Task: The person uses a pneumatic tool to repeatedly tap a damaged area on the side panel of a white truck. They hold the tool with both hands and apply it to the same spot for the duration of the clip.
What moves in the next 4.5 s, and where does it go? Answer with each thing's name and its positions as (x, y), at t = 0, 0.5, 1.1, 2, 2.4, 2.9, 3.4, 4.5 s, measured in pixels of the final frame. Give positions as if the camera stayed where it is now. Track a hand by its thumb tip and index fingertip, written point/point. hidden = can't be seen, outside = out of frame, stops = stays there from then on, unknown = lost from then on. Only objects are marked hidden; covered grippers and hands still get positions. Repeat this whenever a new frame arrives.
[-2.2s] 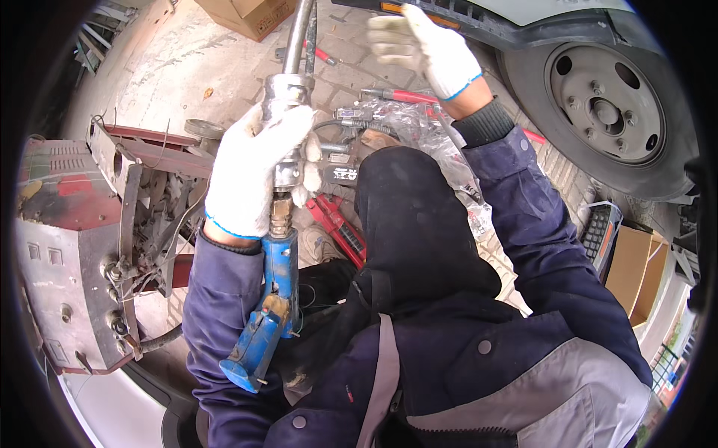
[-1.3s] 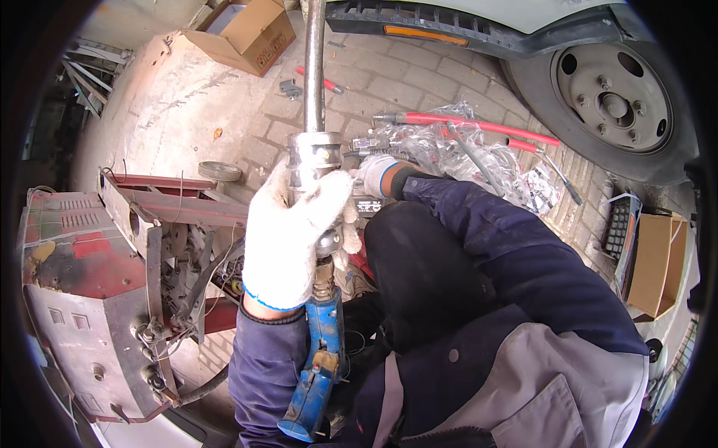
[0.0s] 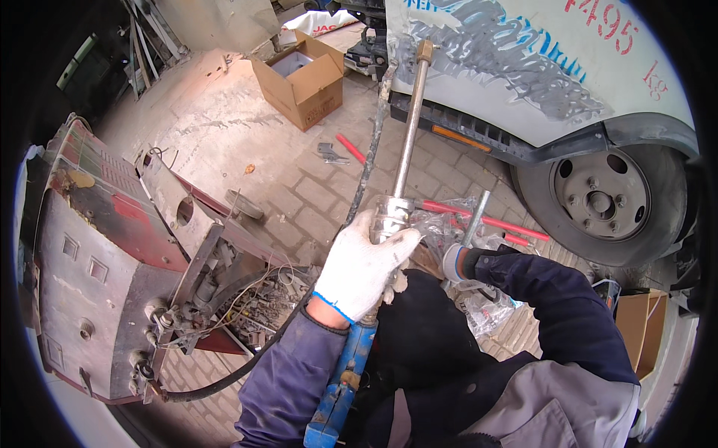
slide-hammer dent puller with blue handle: (389, 222) (395, 214) (401, 204) (395, 208) (395, 206) (392, 208) stops
claw hammer with metal pipe handle: (475, 222) (506, 191) (457, 66) (461, 59) (451, 59) (447, 67) (438, 90) (455, 78)
left hand: (415, 232)/(401, 234) (419, 226)/(404, 227) (424, 220)/(407, 216) (421, 223)/(404, 221) stops
right hand: (449, 278)/(451, 273) (511, 215)/(525, 215) (515, 100)/(539, 90) (487, 87)/(515, 82) (480, 84)/(511, 80) (487, 99)/(519, 94) (481, 104)/(509, 94) (494, 112)/(524, 98)

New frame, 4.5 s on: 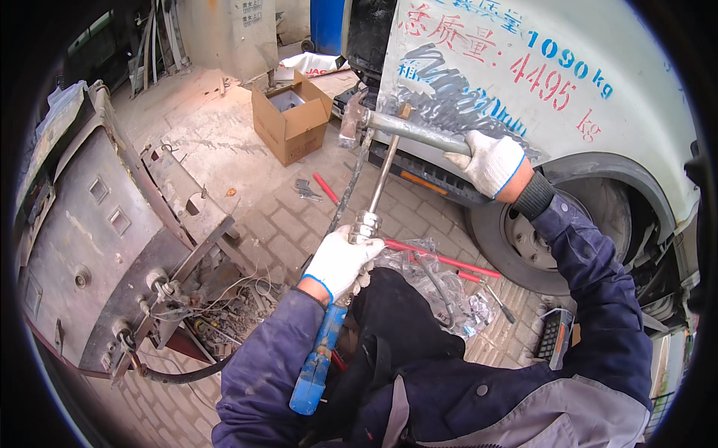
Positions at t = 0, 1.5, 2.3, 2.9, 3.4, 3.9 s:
claw hammer with metal pipe handle: (422, 133) (410, 121) (419, 120) (426, 115) (428, 106) (415, 129)
right hand: (449, 159)/(473, 149) (446, 136)/(463, 132) (448, 134)/(473, 131) (448, 132)/(473, 130) (445, 131)/(470, 130) (443, 140)/(469, 137)

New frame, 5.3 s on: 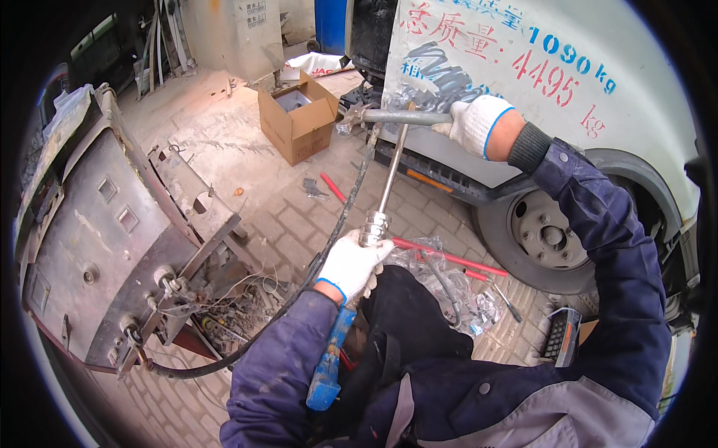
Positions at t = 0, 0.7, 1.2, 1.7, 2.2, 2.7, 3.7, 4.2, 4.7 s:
slide-hammer dent puller with blue handle: (374, 228) (374, 230) (370, 232) (365, 235) (360, 237) (339, 235) (353, 228) (345, 224) (362, 256)
claw hammer with metal pipe handle: (413, 118) (417, 114) (459, 178) (444, 304) (467, 271) stops
left hand: (389, 243)/(380, 245) (391, 244)/(380, 247) (382, 247)/(375, 248) (378, 247)/(371, 248) (362, 256)/(359, 254) (333, 390)/(342, 369) (364, 250)/(336, 233) (333, 259)/(314, 219) (340, 285)/(337, 248)
right hand: (441, 129)/(465, 127) (449, 124)/(470, 122) (465, 204)/(479, 206) (443, 324)/(454, 324) (374, 167)/(356, 187) (386, 144)/(365, 167) (392, 136)/(380, 157) (390, 138)/(361, 150) (374, 200)/(357, 225)

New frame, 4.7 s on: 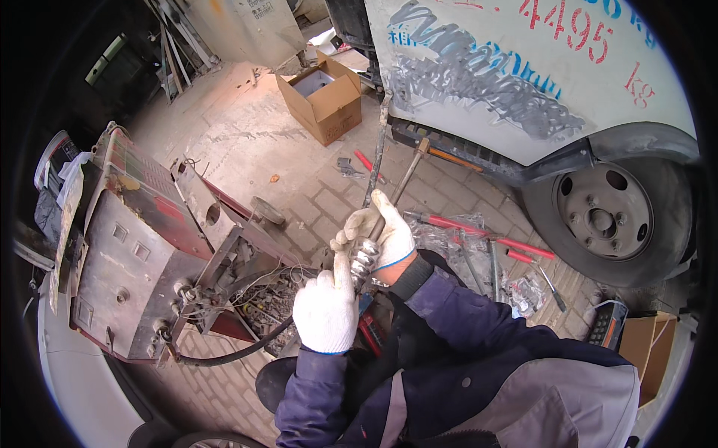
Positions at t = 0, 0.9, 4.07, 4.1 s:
slide-hammer dent puller with blue handle: (367, 255) (405, 269) (354, 246) (355, 245)
left hand: (345, 285)/(338, 249) (361, 306)/(357, 299) (336, 381)/(302, 338) (336, 379)/(303, 334)
right hand: (382, 191)/(359, 223) (422, 225)/(417, 238) (355, 174)/(345, 213) (360, 169)/(349, 207)

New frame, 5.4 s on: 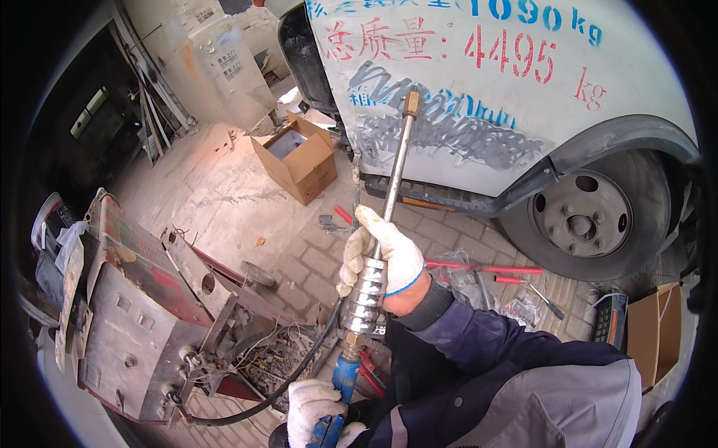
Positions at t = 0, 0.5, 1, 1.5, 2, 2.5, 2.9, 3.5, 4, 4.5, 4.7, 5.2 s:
slide-hammer dent puller with blue handle: (368, 287) (369, 286) (375, 299) (366, 292) (368, 298) (360, 296) (349, 322) (347, 298) (367, 280) (352, 289) (344, 284) (362, 278)
claw hammer with metal pipe handle: (484, 291) (484, 291) (484, 291) (484, 291) (484, 291) (484, 291) (484, 291) (484, 291) (484, 291) (484, 291) (489, 305) (489, 299)
left hand: (375, 423)/(344, 407) (372, 418)/(335, 391) (365, 436)/(335, 407) (361, 432)/(326, 399) (353, 445)/(319, 411) (356, 437)/(324, 408) (339, 424)/(316, 399) (334, 411)/(314, 387) (346, 289)/(361, 281) (354, 270)/(376, 267) (346, 274)/(365, 265) (373, 292)/(380, 281)
right hand: (372, 211)/(361, 248) (378, 218)/(366, 248) (367, 226)/(363, 245) (361, 232)/(355, 251) (358, 226)/(352, 242) (363, 220)/(351, 236) (369, 174)/(358, 190) (371, 214)/(358, 231) (376, 216)/(355, 229) (515, 282)/(516, 280) (503, 332)/(506, 333) (497, 334)/(500, 334)

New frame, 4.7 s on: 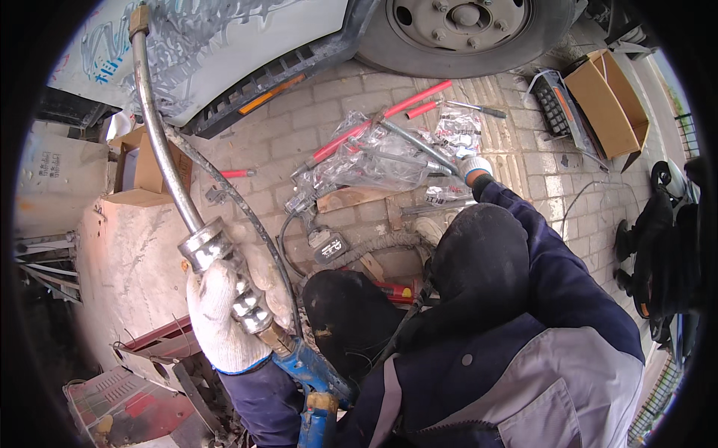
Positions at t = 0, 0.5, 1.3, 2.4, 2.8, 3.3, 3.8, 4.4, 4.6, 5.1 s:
slide-hammer dent puller with blue handle: (222, 271) (230, 248) (257, 221) (253, 221) (255, 218) (320, 307) (264, 303) (264, 301) (262, 298) (266, 291)
claw hammer with metal pipe handle: (421, 146) (417, 141) (134, 6) hidden (48, 124) (64, 117) (69, 148) (100, 70) (122, 69) (91, 60)
left hand: (208, 263)/(229, 224) (243, 262)/(261, 227) (266, 212)/(269, 204) (262, 214)/(269, 206) (266, 214)/(272, 204) (329, 306)/(328, 291) (268, 300)/(274, 290) (264, 293)/(272, 288) (264, 291)/(271, 285) (269, 285)/(275, 279)
right hand: (455, 162)/(458, 161) (450, 167)/(453, 165) (248, 1)/outside outside (121, 63)/outside (121, 64)/outside (137, 75)/(167, 8) (185, 27)/(165, 20) (194, 19)/(168, 23) (167, 20)/(147, 26)

